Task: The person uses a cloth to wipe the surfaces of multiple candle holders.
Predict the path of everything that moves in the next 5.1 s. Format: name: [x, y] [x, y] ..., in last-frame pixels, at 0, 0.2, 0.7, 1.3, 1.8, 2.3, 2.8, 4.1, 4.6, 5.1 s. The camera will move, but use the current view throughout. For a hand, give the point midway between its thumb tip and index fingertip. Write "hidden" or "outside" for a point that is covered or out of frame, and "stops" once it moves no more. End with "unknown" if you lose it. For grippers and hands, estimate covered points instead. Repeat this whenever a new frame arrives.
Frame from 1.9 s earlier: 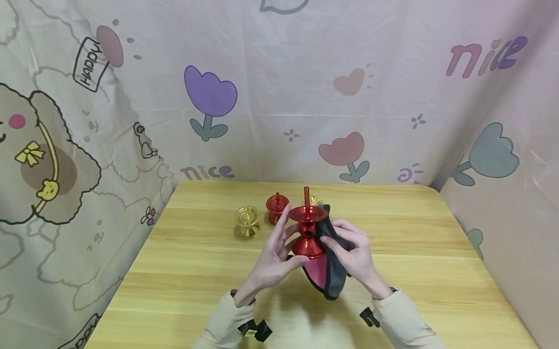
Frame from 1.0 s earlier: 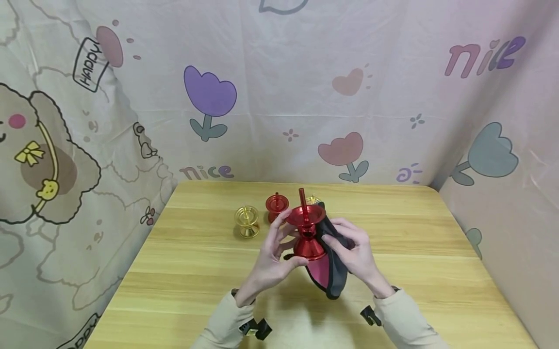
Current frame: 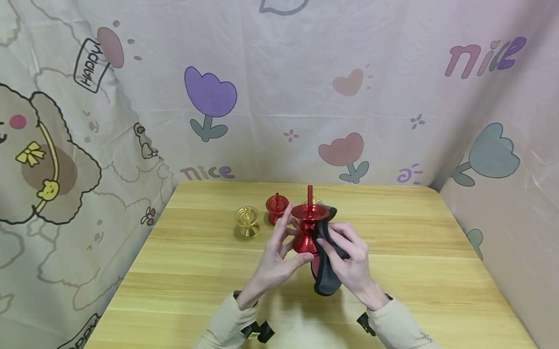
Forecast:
gray and pink cloth: [328, 252] [326, 256] [327, 249] [327, 256] [327, 251] [330, 255] [329, 250] [333, 257] [334, 258] [346, 253]
right hand: [315, 238] [315, 237] [317, 236] [316, 235] [315, 241] [318, 234] [318, 240] [321, 233] [322, 233] [345, 232]

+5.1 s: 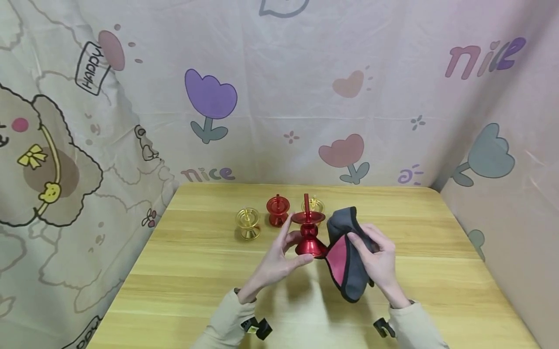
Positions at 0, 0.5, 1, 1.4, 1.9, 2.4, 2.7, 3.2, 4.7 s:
red metallic candle holder: [309, 231] [323, 224] [338, 219] [344, 216] [347, 213] stops
gray and pink cloth: [347, 254] [378, 256] [395, 256] [400, 257] [400, 258] [393, 257] [392, 255] [382, 251] [371, 251]
left hand: [298, 234] [318, 231] [335, 230] [339, 229] [338, 222] [331, 221] [321, 230] [306, 216] [300, 215]
right hand: [346, 233] [381, 233] [403, 231] [408, 233] [408, 234] [403, 232] [402, 230] [394, 229] [385, 225]

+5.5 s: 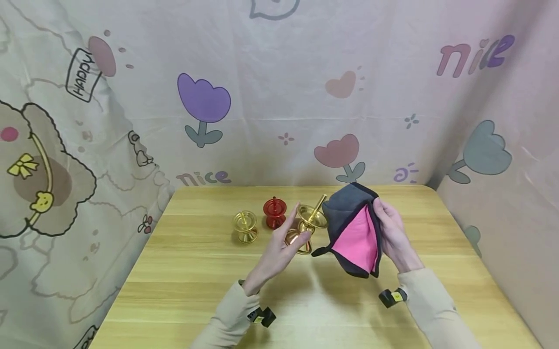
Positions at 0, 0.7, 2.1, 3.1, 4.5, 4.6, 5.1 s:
gold metallic candle holder: [307, 228] [314, 230] [314, 240] [317, 244] stops
gray and pink cloth: [353, 230] [344, 231] [348, 246] [351, 250] [349, 250] [349, 250] [352, 254]
left hand: [300, 219] [307, 221] [310, 233] [314, 238] stops
right hand: [367, 201] [352, 200] [336, 242] [326, 235] [327, 228] [326, 232] [325, 241]

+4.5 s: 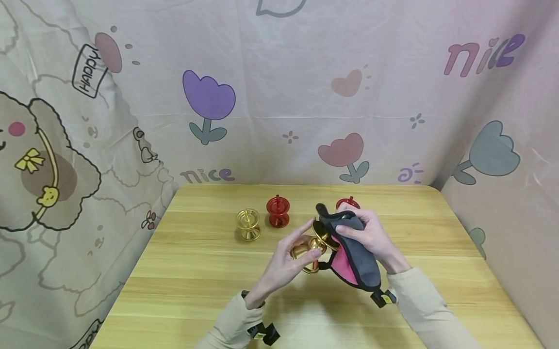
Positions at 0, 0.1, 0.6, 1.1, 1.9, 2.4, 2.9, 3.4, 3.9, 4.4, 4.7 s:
gray and pink cloth: [353, 249] [353, 249] [356, 253] [356, 254] [350, 252] [348, 249] [344, 254] [341, 252] [338, 247] [336, 241] [338, 238]
right hand: [331, 227] [330, 231] [329, 240] [330, 240] [333, 227] [335, 223] [325, 240] [321, 249] [321, 246] [327, 239] [329, 235]

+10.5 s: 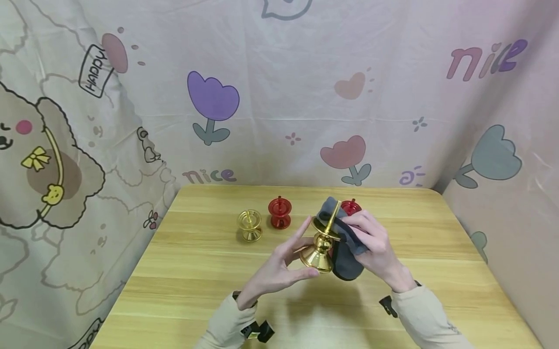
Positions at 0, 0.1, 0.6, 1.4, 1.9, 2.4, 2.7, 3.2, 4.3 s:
gold metallic candle holder: [323, 243] [321, 244] [324, 248] [314, 230] stops
gray and pink cloth: [345, 241] [344, 241] [345, 245] [345, 249] [338, 246] [332, 241] [335, 242] [337, 242] [334, 238]
left hand: [310, 247] [309, 247] [308, 247] [301, 233] [305, 231] stops
right hand: [336, 234] [335, 236] [333, 239] [341, 223] [328, 225] [324, 222] stops

